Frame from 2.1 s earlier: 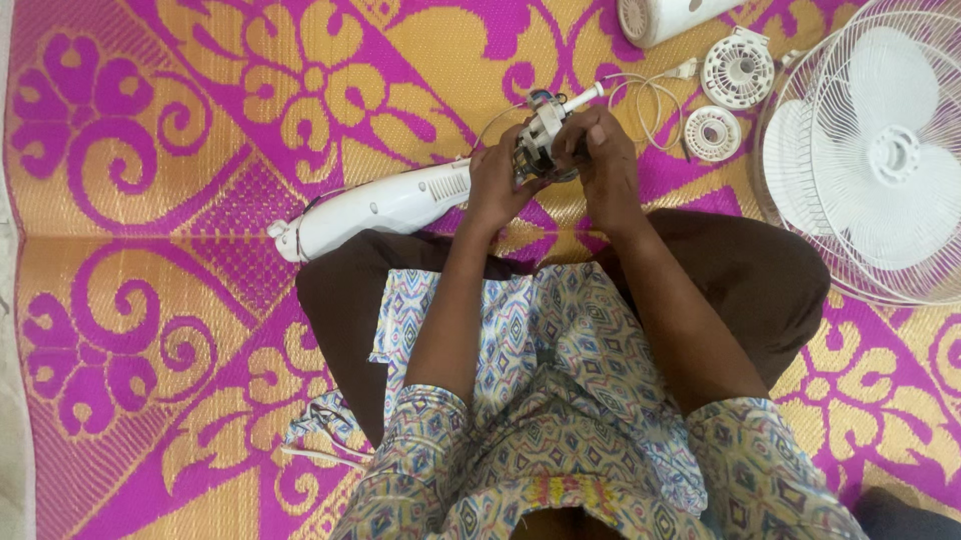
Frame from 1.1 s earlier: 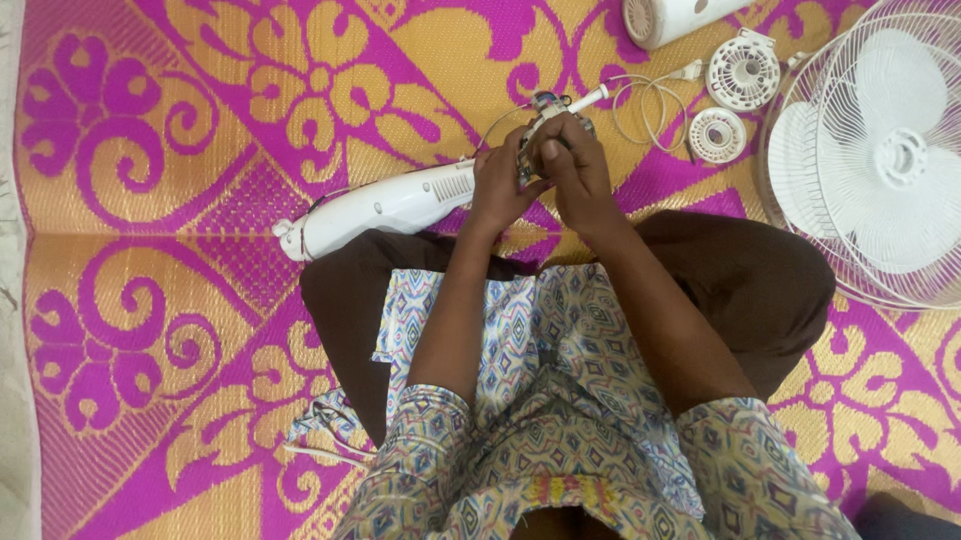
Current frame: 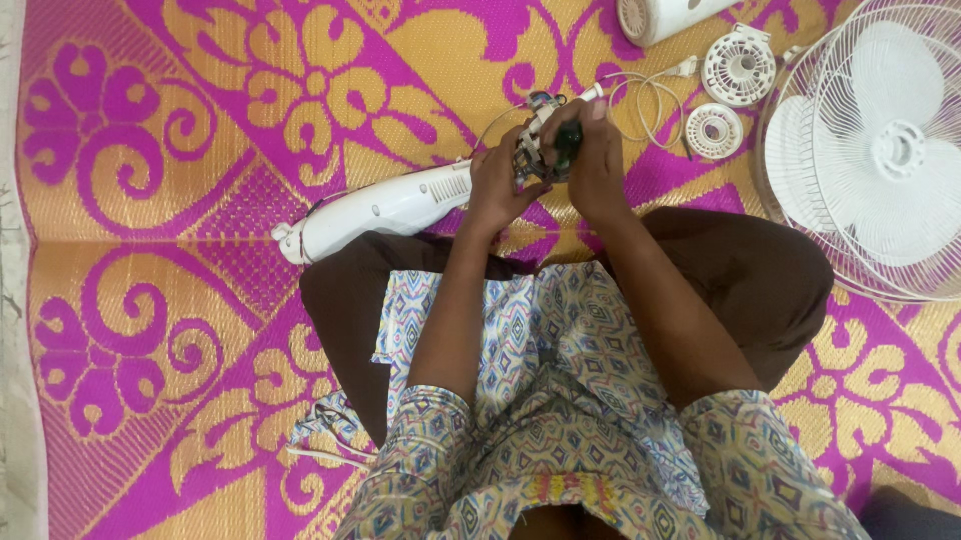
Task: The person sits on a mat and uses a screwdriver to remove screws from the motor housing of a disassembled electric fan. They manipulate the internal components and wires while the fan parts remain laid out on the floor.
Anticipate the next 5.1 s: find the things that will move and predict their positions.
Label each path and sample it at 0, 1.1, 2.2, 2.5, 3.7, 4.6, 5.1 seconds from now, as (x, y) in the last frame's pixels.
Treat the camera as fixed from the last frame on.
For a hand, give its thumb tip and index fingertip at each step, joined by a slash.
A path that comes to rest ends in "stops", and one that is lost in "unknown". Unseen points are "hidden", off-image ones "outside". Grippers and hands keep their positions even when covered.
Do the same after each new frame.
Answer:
green-handled screwdriver: (566, 141) (568, 151) (591, 140) stops
left hand: (550, 190)/(523, 127) (546, 195)/(522, 126) (546, 182)/(501, 130) (543, 185)/(528, 171) (536, 178)/(532, 173) (560, 202)/(526, 171) (563, 204)/(522, 169)
right hand: (605, 104)/(553, 139) (594, 114)/(548, 156) (556, 165)/(572, 106) stops

